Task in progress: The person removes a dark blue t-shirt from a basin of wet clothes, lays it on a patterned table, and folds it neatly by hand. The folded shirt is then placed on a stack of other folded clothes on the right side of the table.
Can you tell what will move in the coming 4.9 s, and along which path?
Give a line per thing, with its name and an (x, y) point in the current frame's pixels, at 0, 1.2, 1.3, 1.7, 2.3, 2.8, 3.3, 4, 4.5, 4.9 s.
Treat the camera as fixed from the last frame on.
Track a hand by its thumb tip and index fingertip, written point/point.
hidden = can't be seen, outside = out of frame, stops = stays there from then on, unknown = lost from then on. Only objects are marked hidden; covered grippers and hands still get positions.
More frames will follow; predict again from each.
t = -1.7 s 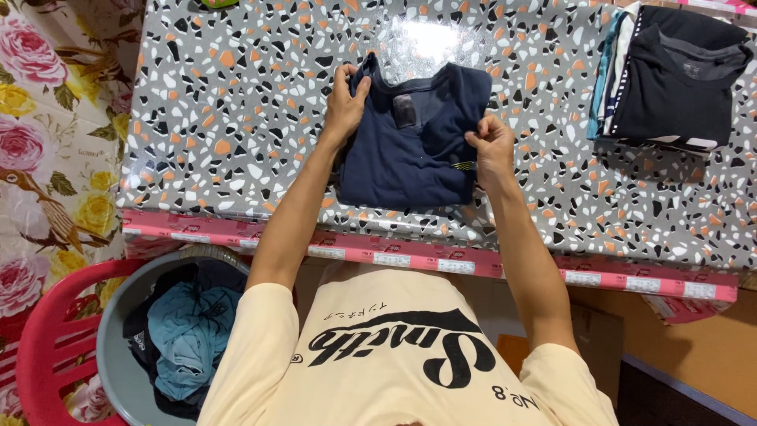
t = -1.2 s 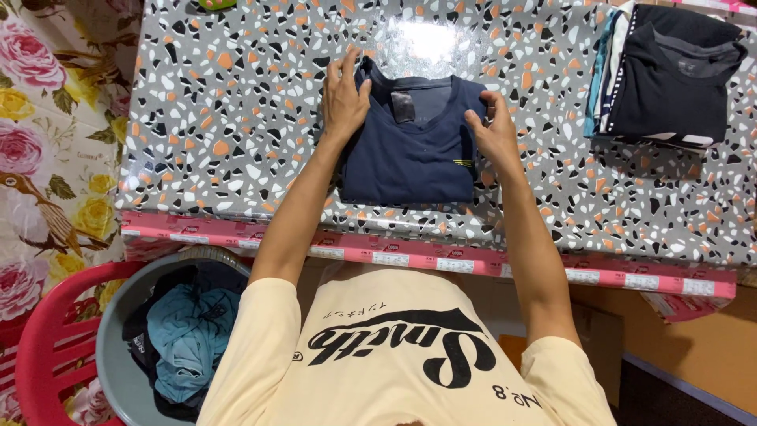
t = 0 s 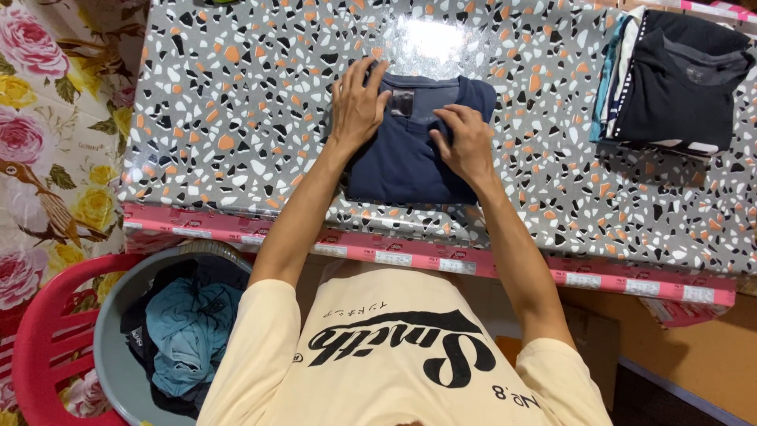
dark blue folded t-shirt: (416, 138) (414, 141) (414, 141) (415, 136) (442, 126) (485, 115) (544, 111) (667, 109) (710, 93) (716, 85)
left hand: (387, 89)/(383, 61) (367, 122)/(349, 127) (366, 119)/(350, 127) (367, 114)/(351, 115) (388, 99)/(377, 96) (428, 90)/(411, 81) (479, 85)/(465, 81) (587, 69)/(575, 58) (635, 52)/(622, 45) (649, 41)/(638, 36)
right hand: (435, 131)/(438, 110) (450, 139)/(454, 133) (450, 137)/(453, 132) (457, 133)/(456, 123) (482, 124)/(482, 109) (524, 122)/(526, 101) (577, 120)/(582, 94) (701, 112)/(707, 89) (743, 98)/(743, 79) (744, 91)/(744, 71)

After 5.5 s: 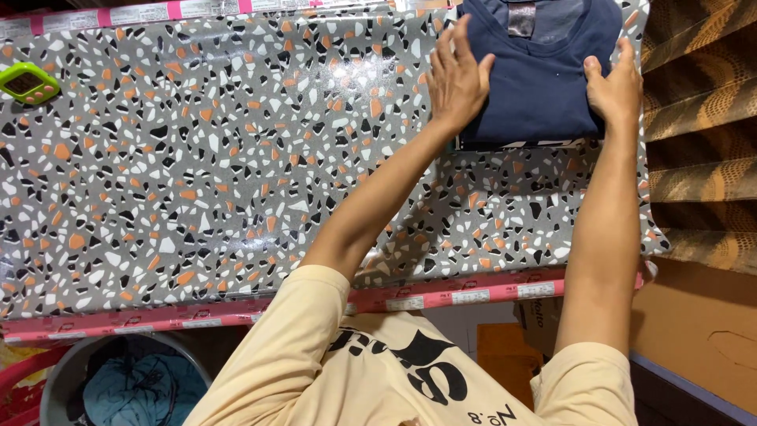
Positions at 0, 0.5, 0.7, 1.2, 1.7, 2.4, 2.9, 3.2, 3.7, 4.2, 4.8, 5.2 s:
left hand: (495, 55)/(466, 19) (520, 134)/(502, 64) (516, 141)/(497, 70) (479, 149)/(498, 95) (469, 134)/(460, 141) (404, 141)/(400, 139) (354, 158)/(345, 138) (334, 169)/(308, 130) (305, 166)/(270, 123) (280, 169)/(239, 129) (251, 173)/(209, 142) (223, 185)/(181, 159)
right hand: (593, 62)/(624, 38) (523, 81)/(547, 55) (526, 83)/(549, 57) (496, 115)/(524, 75) (490, 124)/(508, 92) (445, 148)/(465, 114) (395, 153)/(410, 116) (363, 154)/(376, 116) (321, 152)/(326, 112) (286, 156)/(290, 117) (252, 165)/(251, 127) (229, 177)/(219, 141)

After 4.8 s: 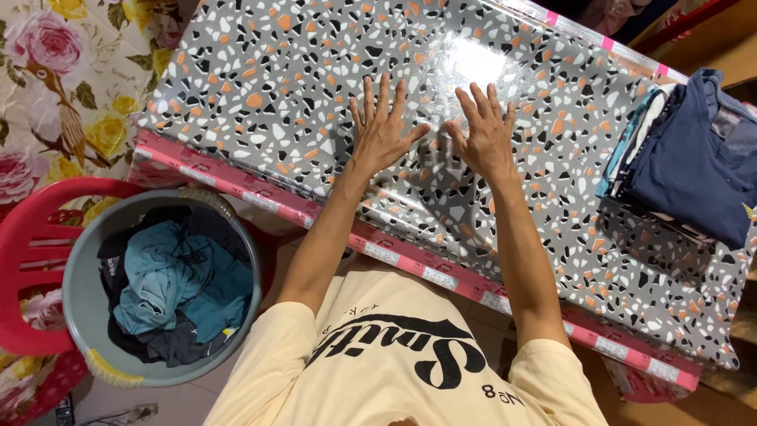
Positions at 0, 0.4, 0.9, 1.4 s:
left hand: (429, 128)/(402, 81) (401, 124)/(372, 82) (361, 124)/(326, 87) (326, 124)/(287, 93)
right hand: (445, 122)/(458, 91) (415, 121)/(426, 87) (371, 116)/(378, 81) (335, 125)/(329, 89)

